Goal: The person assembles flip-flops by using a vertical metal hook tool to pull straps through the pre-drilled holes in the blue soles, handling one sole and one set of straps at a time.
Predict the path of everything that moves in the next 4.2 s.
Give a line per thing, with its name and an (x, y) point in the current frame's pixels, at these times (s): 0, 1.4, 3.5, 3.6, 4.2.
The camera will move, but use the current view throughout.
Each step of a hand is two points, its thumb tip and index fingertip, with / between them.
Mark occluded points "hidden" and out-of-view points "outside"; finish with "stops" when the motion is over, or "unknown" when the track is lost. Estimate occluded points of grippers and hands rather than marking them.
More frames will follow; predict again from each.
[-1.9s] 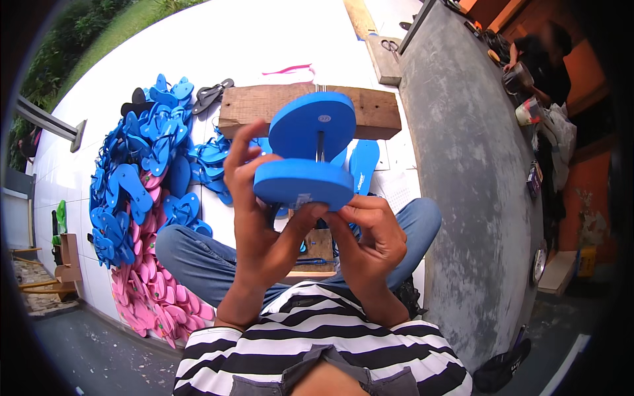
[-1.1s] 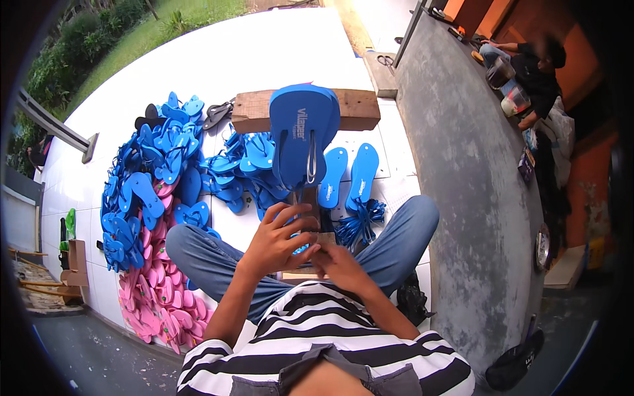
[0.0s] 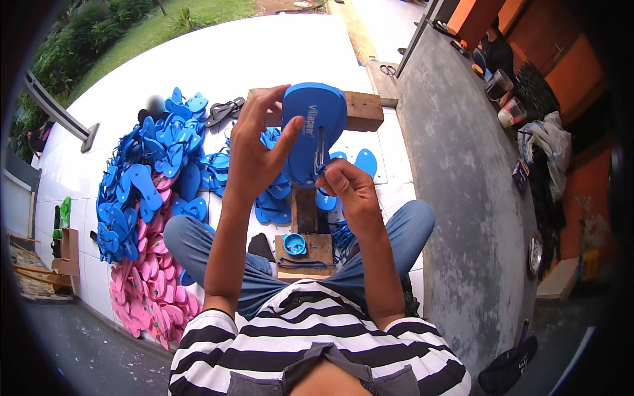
blue flip-flop with strap: (313, 134) (311, 139) (320, 258) (322, 260) (306, 231)
left hand: (304, 121)/(291, 91) (315, 124)/(299, 97) (323, 288)/(318, 277) (323, 289)/(320, 279) (296, 221)/(284, 206)
right hand: (332, 172)/(317, 184) (328, 181)/(320, 193) (317, 268)/(328, 242) (316, 268)/(329, 243) (321, 240)/(318, 217)

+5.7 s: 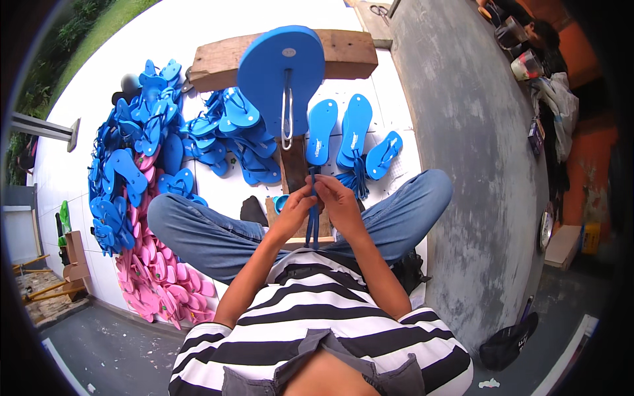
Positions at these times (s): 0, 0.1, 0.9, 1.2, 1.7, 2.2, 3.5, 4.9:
blue flip-flop sole: (281, 81) (281, 81) (286, 84) (284, 83) (286, 99) (302, 241) (299, 182) (302, 80)
blue flip-flop strap: (313, 210) (313, 208) (304, 146) (299, 134) (291, 114) (305, 296) hidden (301, 181)
left hand: (314, 198)/(323, 191) (311, 196)/(322, 188) (270, 54)/(264, 31) (280, 54)/(273, 35) (287, 82)/(284, 60) (298, 236)/(288, 222) (286, 195)/(272, 171) (301, 180)/(297, 177)
right hand: (318, 186)/(311, 180) (313, 182)/(307, 175) (306, 153)/(305, 142) (305, 139)/(305, 129) (312, 85)/(305, 60) (303, 244)/(312, 216) (300, 186)/(309, 162) (303, 177)/(305, 170)

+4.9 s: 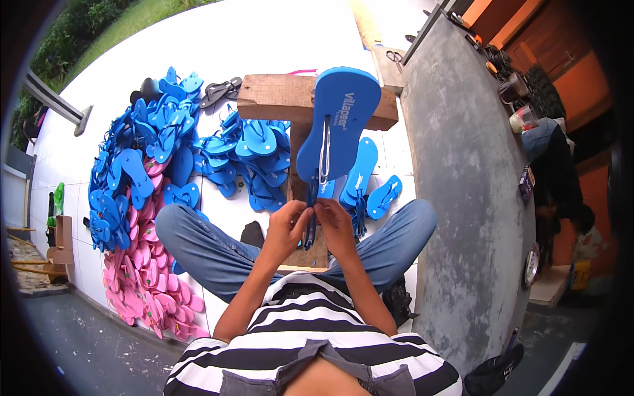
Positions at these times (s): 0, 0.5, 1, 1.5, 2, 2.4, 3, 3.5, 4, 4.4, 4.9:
blue flip-flop sole: (337, 127) (337, 127) (337, 127) (337, 127) (336, 117) (336, 149) (330, 179) (300, 230) (292, 225) (308, 213) (304, 203)
blue flip-flop strap: (311, 213) (302, 194) (324, 197) (323, 198) (329, 195) (327, 183) (307, 270) (296, 235) (314, 274) (306, 269) (293, 260)
left hand: (312, 211)/(309, 209) (262, 204)/(256, 202) (316, 201)/(315, 202) (301, 95)/(295, 83) (329, 88)/(320, 80) (314, 139)/(319, 125) (326, 149)/(337, 152) (295, 193)/(298, 196) (281, 198)/(279, 186) (321, 248)/(304, 221) (312, 214)/(296, 198)
right hand: (314, 209)/(315, 203) (343, 211)/(340, 212) (333, 203)/(321, 191) (338, 179)/(328, 181) (334, 155)/(330, 161) (359, 168)/(367, 159) (323, 163)/(326, 141) (297, 221)/(313, 212) (300, 248)/(304, 244) (327, 211)/(336, 194) (325, 204)/(338, 196)

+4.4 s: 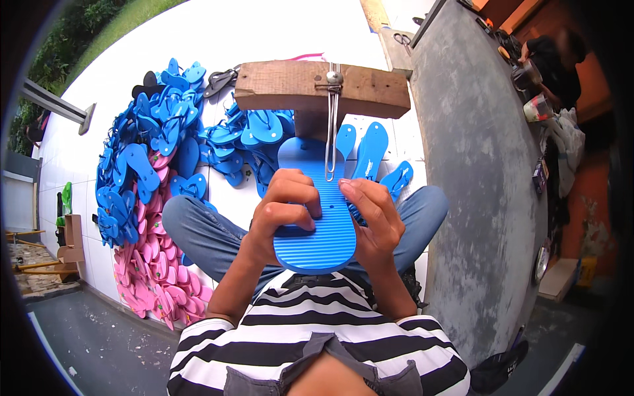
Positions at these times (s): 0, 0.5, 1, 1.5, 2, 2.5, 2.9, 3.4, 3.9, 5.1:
blue flip-flop sole: (314, 208) (309, 198) (323, 124) (313, 107) (313, 107) (313, 107) (312, 112) (312, 130) (320, 141) (295, 233)
blue flip-flop strap: (314, 263) (300, 256) (278, 245) (293, 156) (299, 162) (302, 173) (312, 171) (318, 173) hidden (308, 255)
left hand: (328, 244)/(309, 218) (317, 212)/(300, 195) (338, 127)/(293, 70) (299, 218)/(301, 209) (349, 192)/(349, 185) (293, 167)/(284, 147) (316, 84)/(305, 68) (311, 118)/(308, 102) (316, 119)/(312, 111) (307, 242)/(301, 222)
right hand: (335, 205)/(343, 188) (332, 198)/(345, 190) (336, 150)/(348, 146) (276, 233)/(276, 230) (364, 179)/(365, 165) (352, 161)/(329, 180) (337, 168)/(324, 185) (344, 159)/(328, 168) (366, 133)/(328, 117) (315, 244)/(317, 225)

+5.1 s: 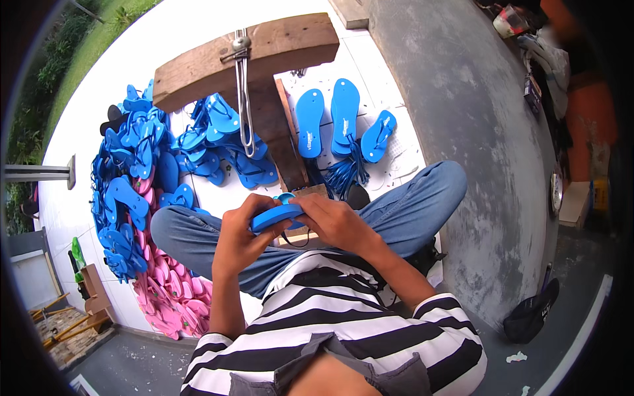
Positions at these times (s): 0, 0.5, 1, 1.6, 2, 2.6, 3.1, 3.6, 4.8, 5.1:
blue flip-flop with strap: (377, 137) (379, 130) (345, 134) (271, 198) (251, 195) (239, 188) (228, 162) (196, 124) stops
blue flip-flop sole: (276, 217) (285, 195) (261, 202) (242, 154) (224, 168) (240, 163) (220, 138) (222, 118) stops
blue flip-flop strap: (292, 238) (285, 178) (259, 191) (247, 163) (230, 173) (237, 170) (217, 150) hidden hidden hidden
left hand: (287, 225)/(274, 204) (278, 241)/(268, 215) (273, 236)/(268, 209) (250, 200)/(267, 188) (238, 206)/(255, 195) (241, 216)/(258, 202) (241, 182)/(236, 174) (202, 141)/(203, 142) (284, 182)/(278, 176) (258, 173)/(255, 166)
right hand: (299, 223)/(294, 202) (361, 141)/(392, 133) (344, 167)/(377, 147) (298, 246)/(300, 200) (277, 237)/(273, 196) (264, 229)/(262, 190) (272, 215)/(281, 173) (306, 189)/(306, 187) (302, 214)/(293, 194) (300, 200)/(291, 189)

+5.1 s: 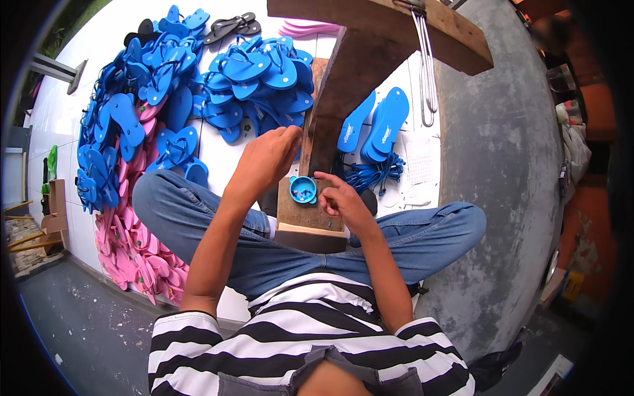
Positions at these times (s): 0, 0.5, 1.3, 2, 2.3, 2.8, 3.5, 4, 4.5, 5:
blue flip-flop sole: (356, 123) (356, 123) (356, 123) (356, 123) (356, 123) (356, 123) (356, 123) (358, 111) (363, 129) (371, 162)
left hand: (298, 145)/(296, 136) (332, 166)/(333, 144) (351, 160)/(350, 139) (325, 166)/(321, 146) (325, 166)/(320, 147) (322, 165)/(319, 146) (333, 190)/(334, 175) (334, 177)/(336, 163) (347, 145)/(348, 119) (351, 169)/(348, 136)
right hand: (325, 191)/(316, 175) (473, 187)/(437, 112) (414, 86)/(414, 38) (394, 145)/(403, 93) (427, 179)/(428, 111) (366, 127)/(403, 80) (354, 135)/(351, 123) (336, 132)/(361, 132) (352, 146)/(359, 146) (355, 188)/(373, 169)

